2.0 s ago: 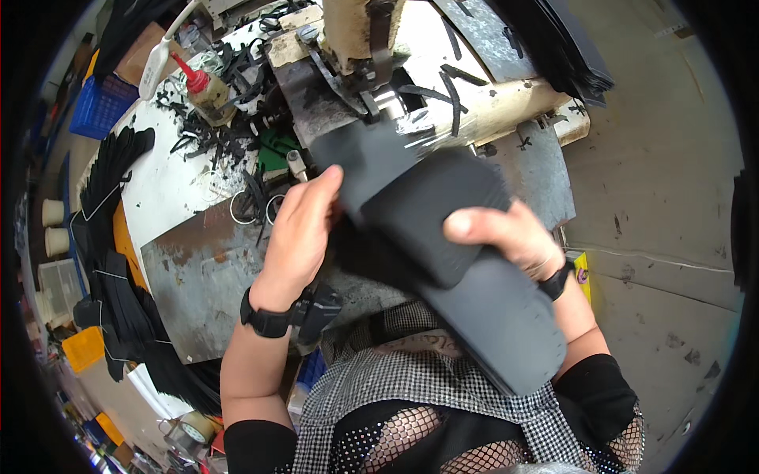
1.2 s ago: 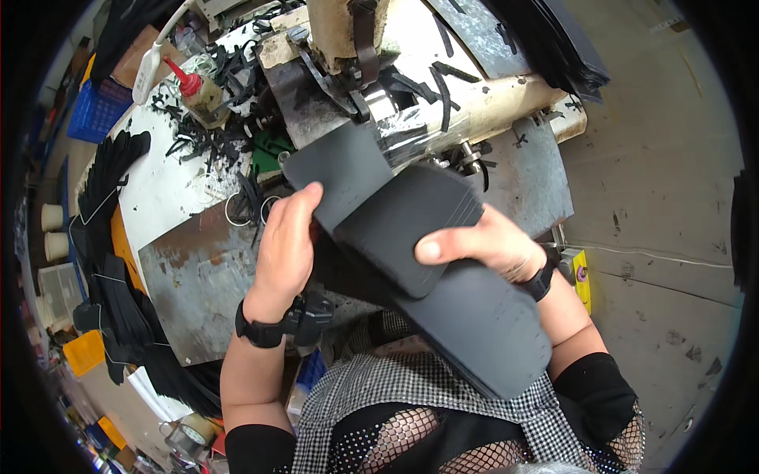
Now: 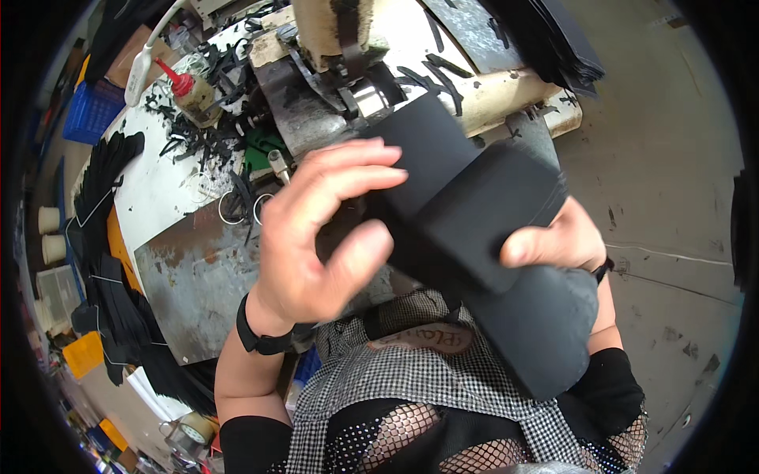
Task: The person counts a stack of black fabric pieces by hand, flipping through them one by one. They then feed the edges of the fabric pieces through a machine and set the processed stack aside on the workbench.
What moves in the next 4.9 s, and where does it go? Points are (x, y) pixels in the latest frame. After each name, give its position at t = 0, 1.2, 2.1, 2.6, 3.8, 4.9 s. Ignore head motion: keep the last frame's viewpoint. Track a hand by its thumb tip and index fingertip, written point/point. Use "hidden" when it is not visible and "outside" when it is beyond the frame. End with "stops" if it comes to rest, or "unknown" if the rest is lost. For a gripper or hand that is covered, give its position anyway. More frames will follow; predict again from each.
stack of black fabric pieces: (486, 237) (491, 230) (456, 218) (415, 257) (408, 258) (350, 211)
left hand: (377, 231)/(387, 177) (379, 220)/(381, 186) (347, 177)/(361, 182) (326, 205)/(350, 195) (299, 184)/(325, 202) (365, 297)/(423, 191)
right hand: (498, 247)/(470, 188) (504, 250)/(474, 178) (458, 213)/(432, 172) (417, 287)/(389, 233) (411, 269)/(410, 272) (377, 331)/(357, 306)

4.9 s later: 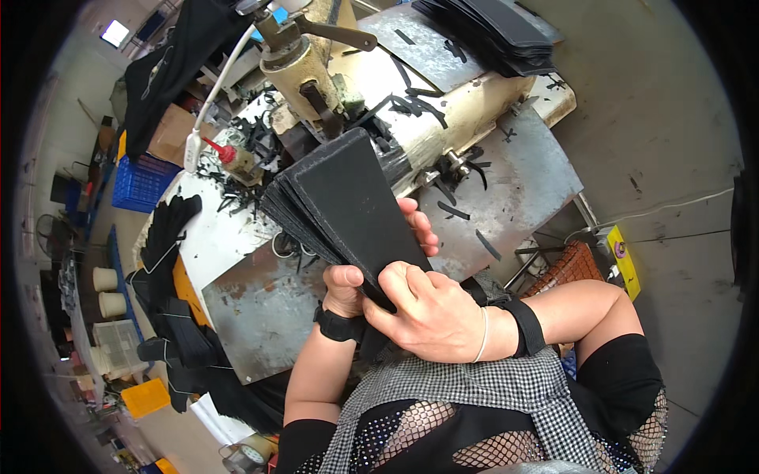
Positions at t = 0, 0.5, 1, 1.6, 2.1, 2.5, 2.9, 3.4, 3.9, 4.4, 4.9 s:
stack of black fabric pieces: (350, 219) (328, 242) (375, 267) (346, 282) (345, 280) (345, 282) (365, 289) (371, 288) (373, 290) (384, 291) (381, 296)
small bunch of black fabric pieces: hidden hidden hidden hidden hidden hidden hidden hidden hidden (381, 271) (311, 250)
left hand: (361, 273)/(410, 199) (282, 253)/(364, 200) (382, 285)/(366, 237) (264, 170)/(271, 161) (264, 161)/(266, 158) (261, 149)/(253, 127) (361, 320)/(356, 275) (395, 308)/(379, 253) (399, 308)/(385, 259) (382, 271)/(378, 252) (317, 210)/(315, 214)
right hand: (393, 317)/(372, 295) (427, 197)/(420, 178) (418, 260)/(388, 186) (416, 270)/(379, 257) (415, 274)/(378, 259) (414, 277)/(380, 257) (406, 292)/(379, 267) (409, 246)/(404, 214) (364, 62)/(360, 53) (422, 103)/(419, 97) (433, 193)/(410, 164)

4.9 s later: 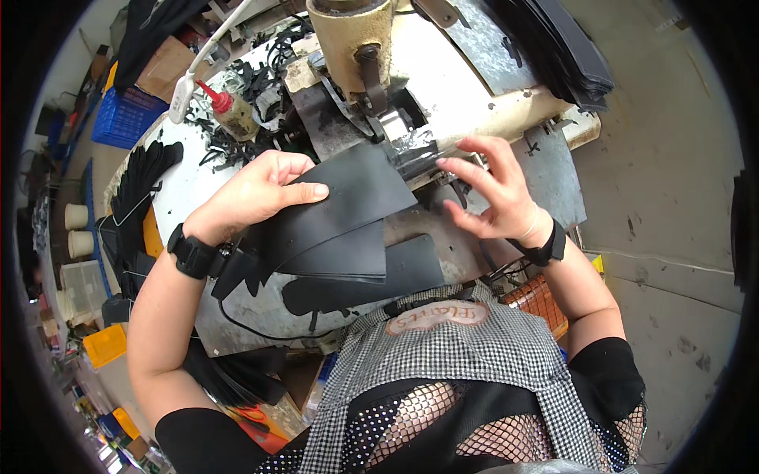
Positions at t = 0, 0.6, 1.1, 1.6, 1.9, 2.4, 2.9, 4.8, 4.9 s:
small bunch of black fabric pieces: (314, 237) (330, 234) (335, 241) (338, 246) (341, 245) (341, 246) (343, 249) (336, 257) (344, 249)
black fabric piece: (332, 204) (524, 84) (476, 76) (488, 72) (492, 74) (492, 74) (492, 74) (484, 45) (508, 46)
tall pile of black fabric pieces: (555, 45) (555, 45) (555, 45) (555, 45) (555, 45) (555, 45) (547, 31) (576, 29) (576, 29)
left hand: (329, 192)/(325, 194) (328, 208)/(333, 191) (333, 218)/(334, 204) (332, 224)/(333, 208) (333, 224)/(337, 206) (333, 225)/(336, 208) (337, 231)/(340, 213) (328, 235)/(331, 219) (333, 219)/(333, 205)
right hand: (459, 196)/(447, 162) (578, 106)/(574, 101) (531, 99)/(527, 94) (556, 87)/(551, 88) (535, 131)/(529, 137) (559, 135)/(550, 128) (604, 42)/(587, 51) (466, 90)/(465, 55) (479, 79)/(479, 48)

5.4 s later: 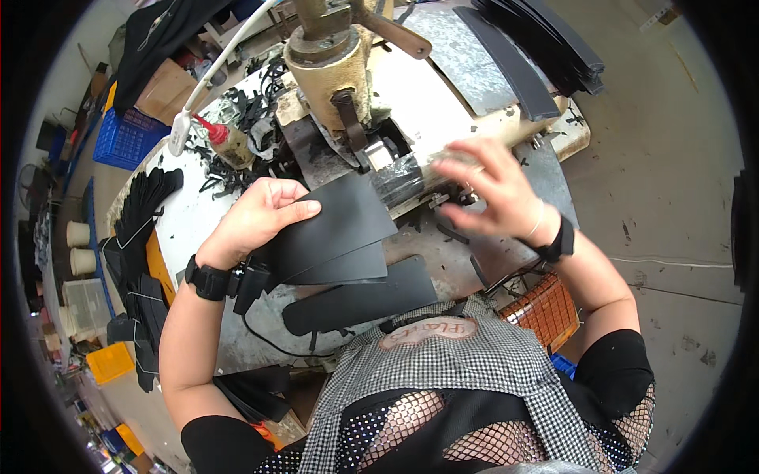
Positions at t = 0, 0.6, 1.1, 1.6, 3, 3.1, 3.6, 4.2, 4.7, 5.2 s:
black fabric piece: (326, 223) (498, 68) (510, 69) (510, 69) hidden hidden hidden hidden hidden hidden
black fabric piece: hidden hidden hidden hidden (515, 91) (526, 78) (523, 98) (514, 82) stops
black fabric piece: hidden hidden hidden hidden hidden hidden hidden hidden (333, 236) (372, 196)
left hand: (319, 206)/(316, 217) (321, 228)/(323, 214) (319, 222)/(316, 221) (316, 207)/(308, 214) (352, 249)/(344, 237) (378, 286)/(375, 262) (384, 297)/(382, 270) (329, 235)/(332, 231) (318, 208)/(306, 221) (331, 191)/(326, 204)
right hand: (454, 198)/(444, 161) (545, 90)/(541, 87) (574, 92)/(577, 88) (531, 145)/(533, 138) (569, 108)/(564, 97) (568, 100)/(565, 89) (540, 113)/(549, 88) (509, 143)/(512, 124) (475, 172)/(474, 156) (475, 181)/(459, 159)

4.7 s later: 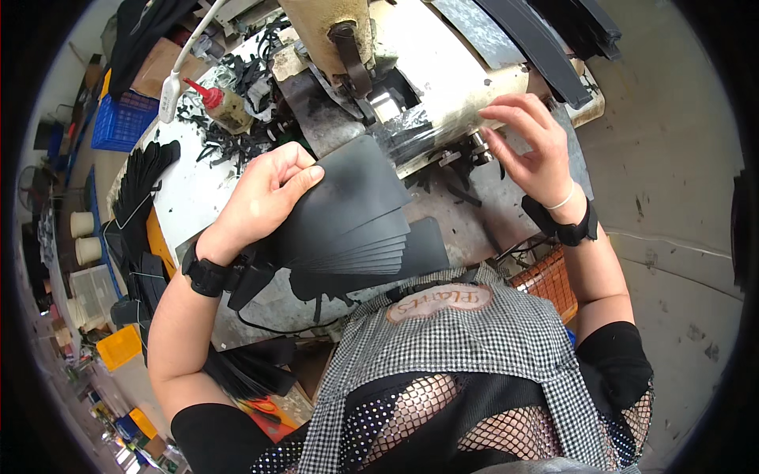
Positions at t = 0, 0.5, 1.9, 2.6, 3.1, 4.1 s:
fanned bunch of black fabric pieces: (334, 223) (338, 215) (317, 206) (321, 198) (314, 210) (321, 196)
black fabric piece: (334, 199) (377, 155) (514, 26) hidden hidden hidden
black fabric piece: hidden hidden hidden (323, 183) (529, 42) (513, 44)
left hand: (318, 170)/(305, 184) (332, 151)/(327, 165) (316, 174)/(316, 173) (315, 167)/(314, 171) (311, 186)/(314, 177) (316, 156)/(315, 160)
right hand: (490, 131)/(489, 112) (489, 142)/(472, 115) (511, 118)/(503, 64) (558, 82)/(569, 37) (596, 63)/(593, 52) (489, 145)/(479, 89)

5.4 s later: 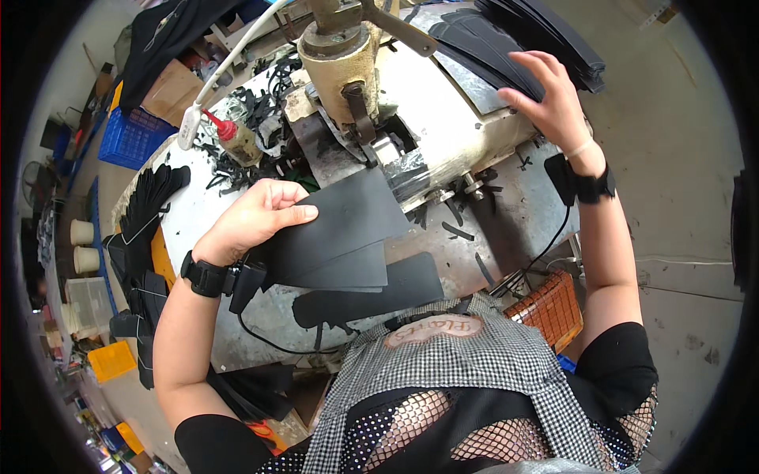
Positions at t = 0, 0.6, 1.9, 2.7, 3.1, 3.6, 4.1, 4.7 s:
fanned bunch of black fabric pieces: (323, 243) (340, 254) (262, 355) (262, 337) (330, 317) (323, 327) (360, 291) (354, 258)
black fabric piece: (332, 223) (513, 87) (522, 78) (522, 78) (522, 78) hidden hidden hidden
black fabric piece: hidden hidden (314, 247) (301, 238) (343, 218) (524, 55) (525, 71) (525, 71)
left hand: (317, 213)/(313, 219) (333, 213)/(329, 221) (234, 284)/(282, 292) (243, 259)/(265, 270) (291, 247)/(303, 240) (301, 270)/(285, 297) (331, 227)/(307, 263) (328, 240)/(324, 229)
right hand: (506, 100)/(513, 60) (560, 102)/(561, 104) (392, 250)/(374, 240) (406, 223)/(389, 198) (458, 183)/(446, 166) (583, 113)/(582, 108) (439, 271)/(434, 212) (429, 213)/(433, 196)

